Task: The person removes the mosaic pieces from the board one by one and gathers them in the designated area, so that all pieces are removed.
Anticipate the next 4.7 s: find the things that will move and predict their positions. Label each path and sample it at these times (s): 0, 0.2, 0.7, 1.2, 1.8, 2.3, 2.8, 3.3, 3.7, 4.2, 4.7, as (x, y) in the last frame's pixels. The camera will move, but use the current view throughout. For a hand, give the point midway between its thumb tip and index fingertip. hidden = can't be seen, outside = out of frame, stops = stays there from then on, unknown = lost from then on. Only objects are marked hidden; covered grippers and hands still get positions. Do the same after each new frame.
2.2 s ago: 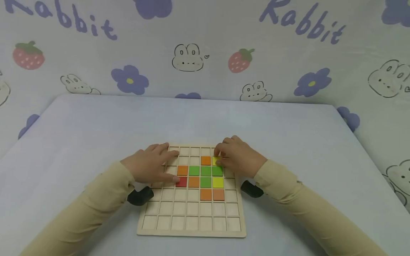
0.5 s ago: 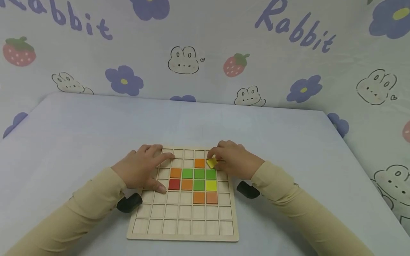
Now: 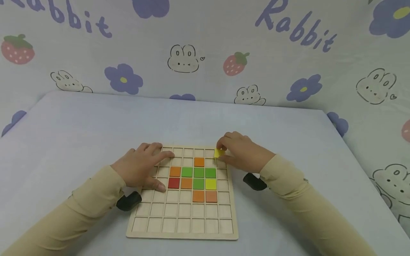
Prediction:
yellow mosaic tile: (219, 153) (232, 152) (246, 161) (243, 166) stops
orange mosaic tile: (199, 162) (199, 162) (199, 162) (199, 162) (199, 162) (199, 162) (198, 163) (201, 161) (203, 158) (234, 153) (254, 163)
right hand: (221, 154) (233, 152) (246, 159) (242, 165) (221, 154) (199, 160) (197, 162) (200, 162) (203, 159) (235, 156) (255, 166)

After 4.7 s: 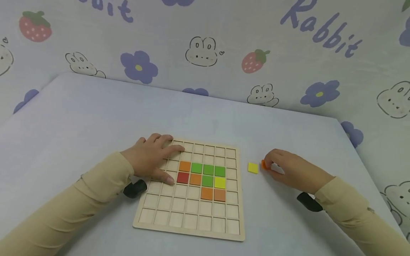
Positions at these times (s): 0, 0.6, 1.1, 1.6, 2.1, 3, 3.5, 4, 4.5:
green mosaic tile: (220, 171) (220, 171) (220, 171) (220, 171) (220, 172) (221, 172) (225, 169) (247, 158) (282, 162)
right hand: (266, 166) (267, 171) (267, 170) (248, 167) (223, 168) (223, 168) (224, 169) (246, 160) (280, 163)

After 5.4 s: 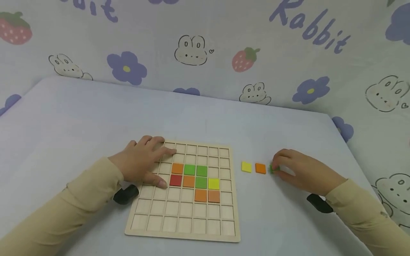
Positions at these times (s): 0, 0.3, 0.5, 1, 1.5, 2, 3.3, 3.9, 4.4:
yellow mosaic tile: (214, 183) (214, 183) (214, 183) (213, 182) (213, 185) (216, 184) (290, 169) (293, 171) (293, 171)
right hand: (273, 168) (255, 165) (238, 169) (215, 179) (215, 184) (216, 184) (290, 170) (277, 166) (226, 189)

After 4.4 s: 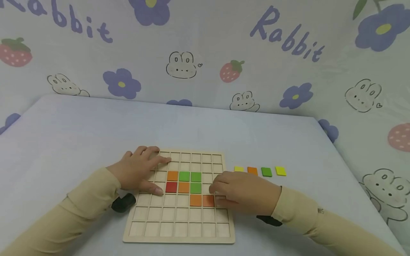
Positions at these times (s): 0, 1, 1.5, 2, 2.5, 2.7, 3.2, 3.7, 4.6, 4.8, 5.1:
pale orange mosaic tile: (208, 201) (208, 202) (211, 201) (220, 196) (241, 189) (242, 188) (240, 187) hidden hidden hidden hidden
right hand: (218, 192) (209, 197) (210, 198) (220, 193) (245, 188) (245, 187) (242, 188) (224, 193) (197, 198) stops

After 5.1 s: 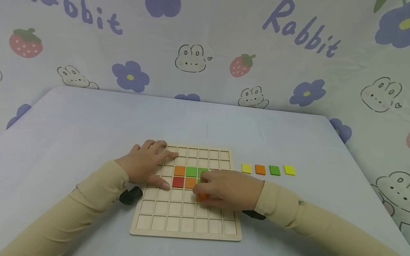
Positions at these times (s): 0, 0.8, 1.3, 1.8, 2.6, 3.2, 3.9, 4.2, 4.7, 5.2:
orange mosaic tile: (202, 196) (230, 189) (264, 186) stops
green mosaic tile: (202, 172) (202, 172) (202, 172) (202, 172) (202, 172) (203, 173) (201, 174) (203, 174) (211, 170) (256, 169)
right hand: (204, 194) (232, 189) (264, 186) (262, 186) (244, 179) (208, 169) (205, 172) (206, 171) (213, 169) (256, 169)

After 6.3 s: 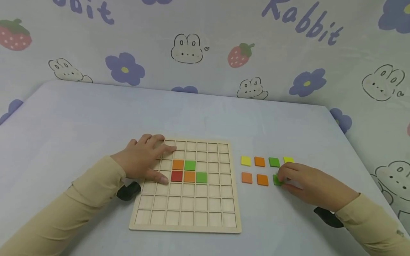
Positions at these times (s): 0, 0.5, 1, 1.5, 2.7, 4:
green mosaic tile: (201, 177) (201, 177) (201, 177) (200, 178) (206, 177) (292, 176)
right hand: (278, 181) (272, 174) (220, 174) (202, 172) (209, 175) (288, 177)

